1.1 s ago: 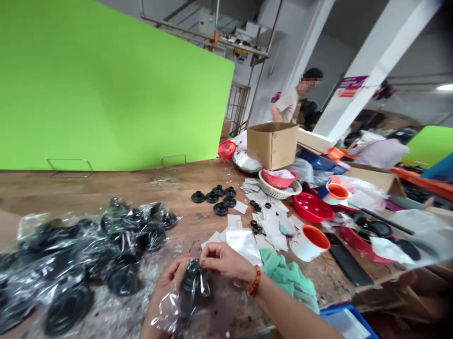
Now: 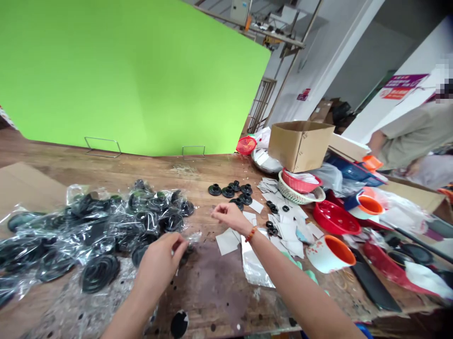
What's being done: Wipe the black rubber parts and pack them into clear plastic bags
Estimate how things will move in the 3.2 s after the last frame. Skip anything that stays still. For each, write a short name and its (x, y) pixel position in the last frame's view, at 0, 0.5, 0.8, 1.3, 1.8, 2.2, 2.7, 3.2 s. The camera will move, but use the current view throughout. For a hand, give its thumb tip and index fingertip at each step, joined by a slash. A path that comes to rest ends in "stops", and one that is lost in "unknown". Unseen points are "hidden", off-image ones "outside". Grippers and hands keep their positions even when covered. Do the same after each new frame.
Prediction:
black round rubber part: (237, 203) (222, 222) stops
clear plastic bag: (255, 262) (255, 262) (255, 262) (263, 255) (264, 254) (267, 250) (270, 250) (272, 250)
left hand: (187, 242)/(185, 246) (198, 250)/(197, 235) (219, 260)/(220, 255) (252, 295)/(257, 276) (253, 294)/(257, 275) (251, 293)/(259, 272) stops
right hand: (215, 214)/(215, 218) (229, 218)/(223, 214) (262, 237)/(262, 244) (264, 249)/(263, 251) (264, 238)/(263, 244) (266, 236)/(259, 233) (269, 233)/(262, 232) (272, 230)/(264, 229)

